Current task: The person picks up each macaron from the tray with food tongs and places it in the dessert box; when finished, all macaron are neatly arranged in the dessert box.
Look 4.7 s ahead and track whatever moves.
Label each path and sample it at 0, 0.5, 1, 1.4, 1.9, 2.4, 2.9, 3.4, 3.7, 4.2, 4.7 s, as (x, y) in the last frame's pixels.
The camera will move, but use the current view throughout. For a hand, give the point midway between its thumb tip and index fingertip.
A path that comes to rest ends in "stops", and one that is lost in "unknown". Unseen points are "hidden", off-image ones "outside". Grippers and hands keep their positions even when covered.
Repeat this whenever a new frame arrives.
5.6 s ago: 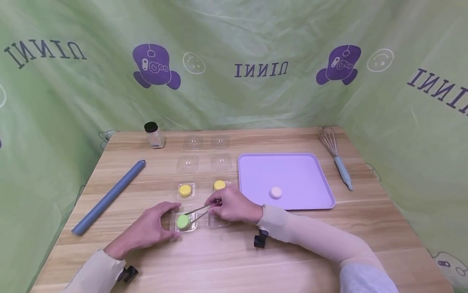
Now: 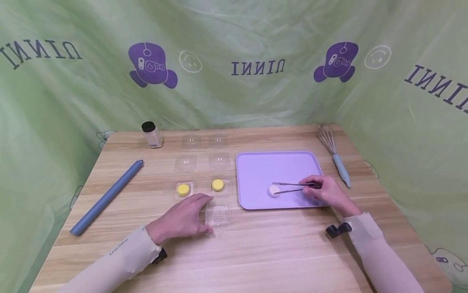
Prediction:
metal food tongs: (295, 187) (295, 190) (295, 191) (294, 190) (295, 189) (297, 178) (271, 172) (249, 195) (242, 203) (233, 207) (233, 206)
pink macaron: (273, 190) (273, 190) (273, 190) (274, 191) (275, 189) (275, 175) (248, 171) (226, 203) (222, 211) (214, 215) (214, 214)
right hand: (303, 188) (302, 190) (302, 192) (300, 192) (301, 190) (302, 179) (279, 173) (254, 195) (248, 203) (238, 208) (238, 208)

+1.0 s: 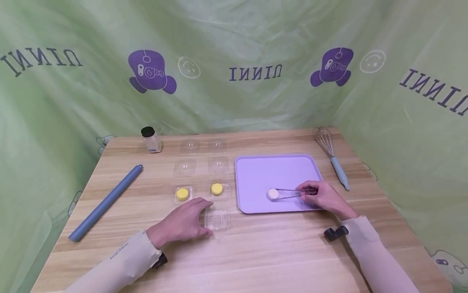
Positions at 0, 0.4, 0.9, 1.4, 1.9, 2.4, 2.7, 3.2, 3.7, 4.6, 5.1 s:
metal food tongs: (293, 194) (293, 193) (293, 192) (295, 181) (269, 175) (247, 199) (240, 206) (232, 210) (232, 209) (233, 208) (236, 207)
pink macaron: (273, 194) (273, 194) (273, 192) (274, 179) (247, 174) (225, 206) (221, 214) (213, 218) stops
right hand: (300, 195) (299, 195) (300, 193) (300, 182) (277, 176) (253, 198) (247, 206) (237, 212) (237, 211) (239, 209) (242, 207)

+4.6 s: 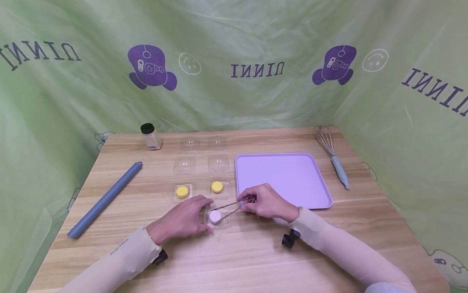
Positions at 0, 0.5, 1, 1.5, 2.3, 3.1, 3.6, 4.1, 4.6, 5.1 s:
metal food tongs: (233, 207) (237, 205) (250, 183) (275, 162) (279, 170) stops
left hand: (211, 217) (212, 217) (211, 217) (211, 217) (211, 217) (212, 217) (211, 217) (205, 204) (185, 154) (177, 133)
right hand: (239, 207) (243, 205) (256, 184) (278, 165) (284, 171) (285, 173) (288, 167) (288, 157) (276, 138) (248, 116)

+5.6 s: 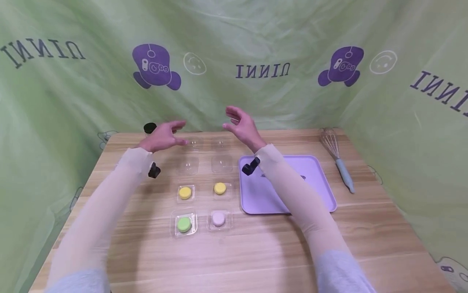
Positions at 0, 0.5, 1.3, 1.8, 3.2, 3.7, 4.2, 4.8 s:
clear plastic dome lid: (193, 144) (193, 144) (193, 144) (193, 144) (196, 135) (194, 138) (190, 144) (188, 165)
left hand: (186, 132) (185, 138) (186, 141) (187, 142) (189, 132) (187, 134) (182, 142) (179, 163)
right hand: (225, 116) (206, 129) (198, 141) (197, 140) (201, 130) (199, 134) (197, 142) (193, 165)

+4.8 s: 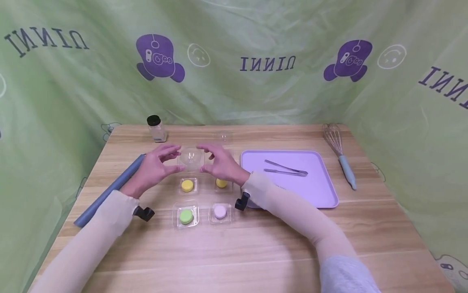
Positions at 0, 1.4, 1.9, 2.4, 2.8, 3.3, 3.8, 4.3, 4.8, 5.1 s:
clear plastic dome lid: (191, 159) (188, 182) (188, 183) stops
left hand: (182, 156) (176, 183) (177, 184) (179, 185) (179, 186) (179, 184) (180, 184) (179, 183) (179, 179) (183, 169)
right hand: (196, 159) (191, 183) (191, 184) (191, 184) (192, 185) (192, 185) (192, 185) (193, 184) (195, 178) (201, 168)

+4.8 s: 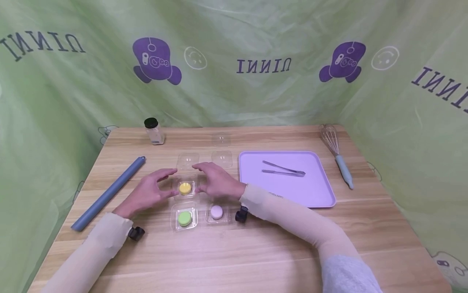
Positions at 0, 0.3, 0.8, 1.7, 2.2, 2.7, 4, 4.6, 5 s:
left hand: (177, 181) (181, 171) (199, 147) (212, 128) (212, 133) unknown
right hand: (193, 179) (199, 170) (220, 146) (232, 128) (229, 136) (228, 135) (225, 131) stops

